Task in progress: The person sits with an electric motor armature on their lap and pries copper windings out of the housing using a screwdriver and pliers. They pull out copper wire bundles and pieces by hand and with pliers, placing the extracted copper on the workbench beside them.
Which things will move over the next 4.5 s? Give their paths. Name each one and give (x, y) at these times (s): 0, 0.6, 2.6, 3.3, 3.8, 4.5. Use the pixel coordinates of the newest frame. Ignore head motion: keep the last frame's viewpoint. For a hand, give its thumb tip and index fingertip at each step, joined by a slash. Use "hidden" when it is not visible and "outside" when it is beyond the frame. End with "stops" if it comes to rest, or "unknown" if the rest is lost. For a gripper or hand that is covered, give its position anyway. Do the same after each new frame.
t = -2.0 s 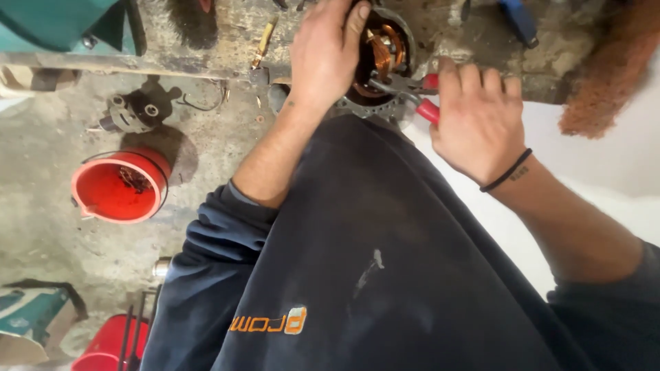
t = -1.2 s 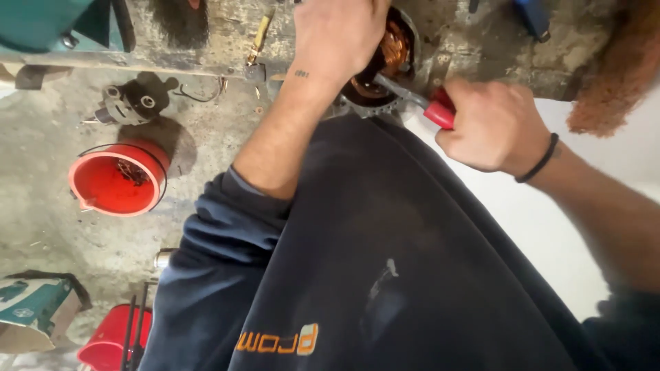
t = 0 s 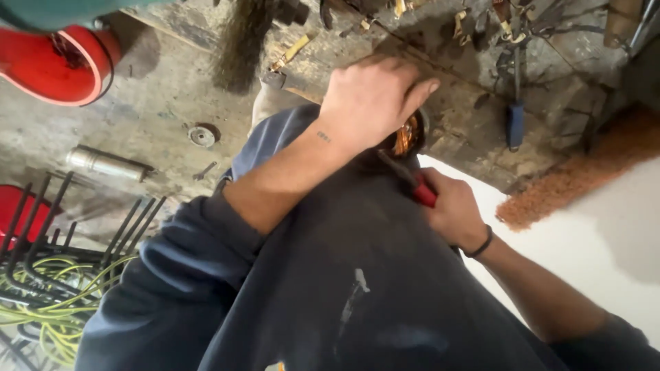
round finned motor housing: (394, 132) (400, 153) hidden (420, 156) (416, 159) (425, 132)
red-handled pliers: (410, 179) (417, 196) (416, 213) (433, 194) (423, 207) (441, 194)
copper wire bundle: (406, 134) (403, 164) (420, 174) (424, 164) (428, 166) (454, 174)
left hand: (434, 87)/(409, 88) (432, 99)/(412, 102) unknown
right hand: (417, 201)/(416, 180) (404, 207)/(413, 185) (420, 241)/(423, 216) (432, 205)/(429, 185) (424, 224)/(416, 197) (428, 219)/(447, 184)

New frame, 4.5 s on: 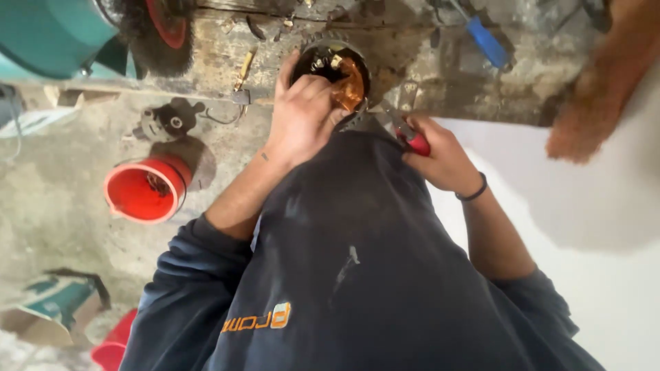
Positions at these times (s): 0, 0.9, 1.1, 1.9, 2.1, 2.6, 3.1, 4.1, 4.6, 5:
round finned motor housing: (330, 78) (365, 81) (365, 81) (355, 81) (360, 82) (338, 80) (337, 89) (336, 90) (359, 85) (344, 92)
red-handled pliers: (404, 130) (474, 47) (473, 54) (415, 10) (402, 17) (405, 45) (409, 84) (415, 95) (458, 111) (427, 110)
copper wire bundle: (350, 87) (357, 41) (352, 46) (331, 67) (331, 67) (331, 67) (342, 67) (346, 64) (416, 68) (374, 66)
left hand: (347, 113)/(331, 98) (363, 52)/(323, 56) unknown
right hand: (407, 159)/(405, 118) (470, 69)/(454, 18) (468, 67)/(456, 15) (431, 5)/outside (424, 10)/outside (425, 36)/(397, 5) (446, 94)/(444, 81) (435, 107)/(416, 89) (439, 102)/(419, 98) (428, 122)/(406, 98)

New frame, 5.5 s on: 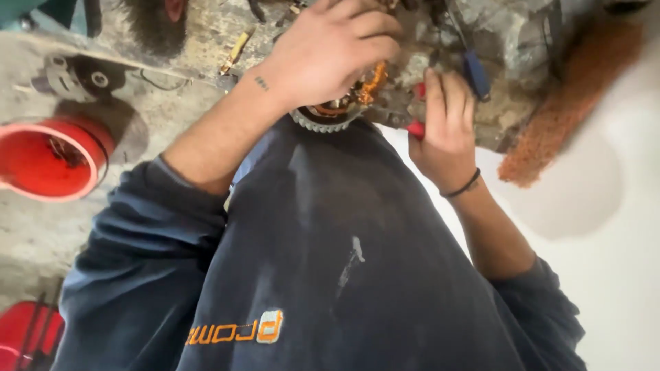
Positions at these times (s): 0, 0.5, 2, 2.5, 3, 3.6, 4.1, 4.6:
round finned motor housing: (330, 93) (334, 87) (337, 90) hidden hidden outside stops
red-handled pliers: (412, 109) (403, 99) (416, 89) (416, 101) (425, 103) (422, 86) (489, 33) (489, 33)
copper wire bundle: (375, 78) (381, 68) (371, 43) (383, 54) (413, 22) (390, 38) (367, 81) (295, 131)
left hand: (367, 58)/(390, 50) (357, 59)/(378, 47) (355, 43)/(372, 28) unknown
right hand: (415, 124)/(426, 74) (414, 93)/(421, 65) (420, 110)/(408, 66) (427, 100)/(418, 79) (424, 121)/(410, 96) (427, 105)/(412, 62) (405, 119)/(400, 72) (326, 173)/(333, 151)

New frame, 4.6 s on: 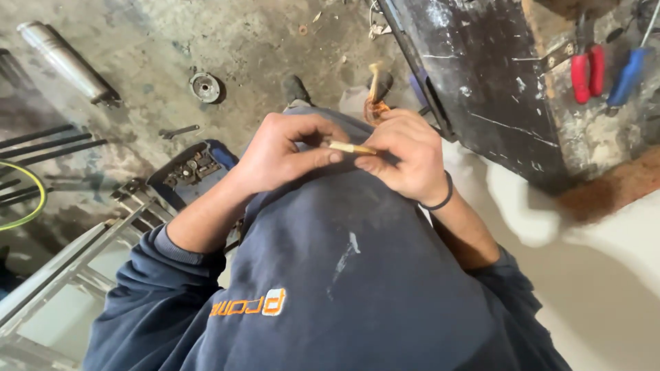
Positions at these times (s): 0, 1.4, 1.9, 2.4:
copper wire bundle: (375, 113) (361, 170) outside hidden
left hand: (339, 160)/(340, 142) (344, 152)/(349, 145) (360, 88)/(357, 34) (372, 75)/(374, 40)
right hand: (353, 162)/(368, 146) (353, 181)/(389, 174) outside outside

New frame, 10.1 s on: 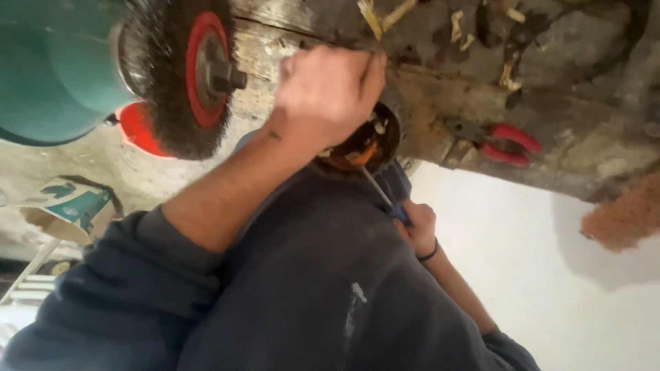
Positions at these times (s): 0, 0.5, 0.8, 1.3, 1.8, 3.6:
round finned motor housing: (359, 136) (357, 112) (365, 125) hidden hidden (290, 121)
red-handled pliers: (495, 141) (495, 141) (495, 141) (495, 141) (495, 141) (326, 184)
blue-handled screwdriver: (390, 202) (389, 181) (394, 194) (415, 170) (480, 101) (456, 99)
left hand: (383, 55)/(364, 82) (381, 28)/(362, 45) (385, 40)/(366, 69) unknown
right hand: (396, 219)/(400, 206) (393, 200)/(397, 195) (397, 208)/(404, 200) (419, 199)/(425, 200) (472, 120)/(489, 113) (353, 208)/(352, 163)

